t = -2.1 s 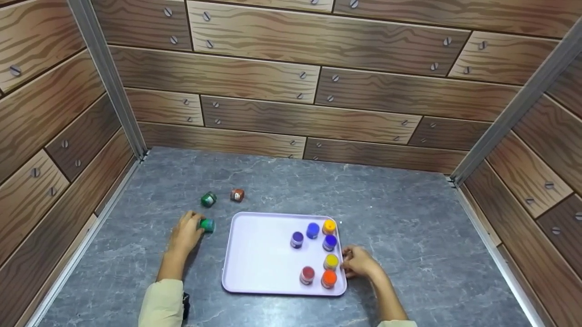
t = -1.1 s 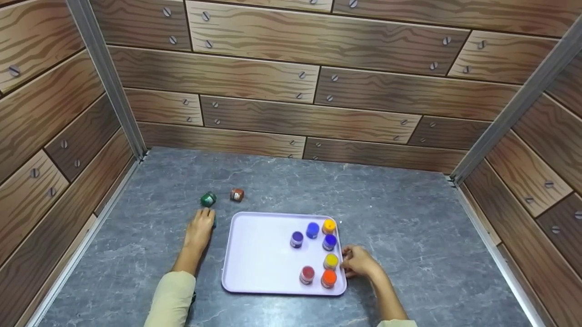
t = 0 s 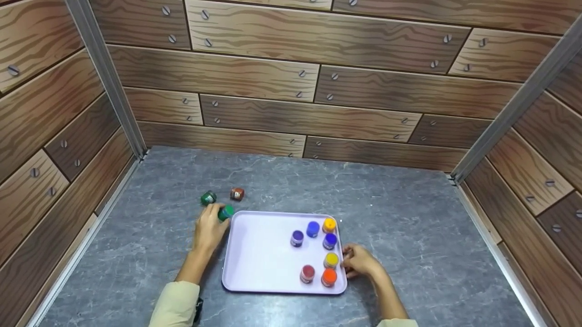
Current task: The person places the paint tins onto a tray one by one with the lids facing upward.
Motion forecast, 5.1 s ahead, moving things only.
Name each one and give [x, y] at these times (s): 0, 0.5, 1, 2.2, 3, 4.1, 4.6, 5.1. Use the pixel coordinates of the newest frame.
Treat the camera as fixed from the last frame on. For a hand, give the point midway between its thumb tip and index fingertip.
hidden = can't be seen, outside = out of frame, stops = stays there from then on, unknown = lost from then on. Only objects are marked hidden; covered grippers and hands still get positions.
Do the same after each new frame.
light green paint tin: [226, 213] [242, 216] [258, 222] [285, 239] stops
left hand: [237, 216] [252, 219] [267, 225] [287, 242] [265, 224] [217, 195] [224, 200] [224, 207]

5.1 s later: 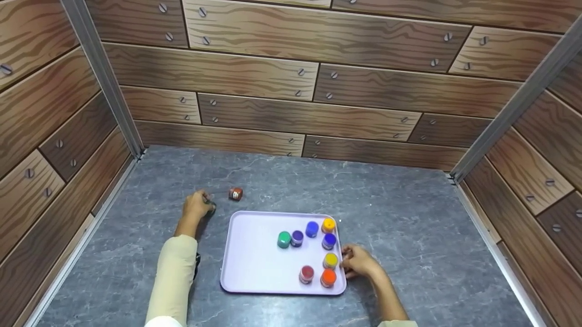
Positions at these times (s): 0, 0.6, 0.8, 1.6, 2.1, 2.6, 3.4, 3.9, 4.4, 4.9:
dark green paint tin: [209, 204] [210, 206] [211, 206] [214, 204] [218, 203] [231, 212] [254, 231] [266, 242] [278, 251] [284, 262]
left hand: [222, 207] [222, 211] [222, 212] [224, 212] [230, 210] [244, 216] [266, 234] [277, 244] [286, 254] [293, 262]

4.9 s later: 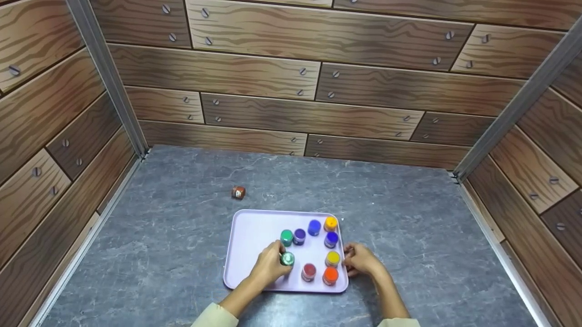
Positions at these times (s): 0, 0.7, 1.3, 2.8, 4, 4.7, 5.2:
brown paint tin: [238, 192] [238, 192] [238, 192] hidden [225, 192] stops
left hand: [295, 260] [290, 250] [252, 191] [248, 195] stops

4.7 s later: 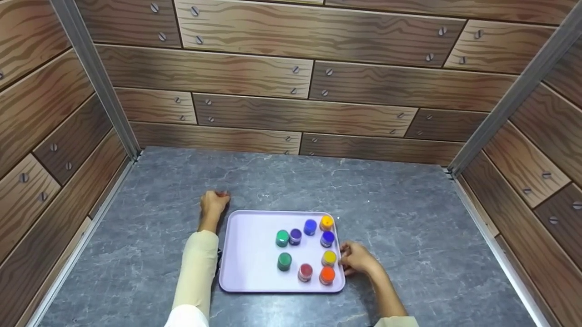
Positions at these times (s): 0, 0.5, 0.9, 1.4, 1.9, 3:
brown paint tin: [221, 194] [224, 193] [226, 196] [233, 206] [248, 226] [264, 252]
left hand: [236, 201] [239, 198] [242, 200] [249, 210] [261, 228] [275, 255]

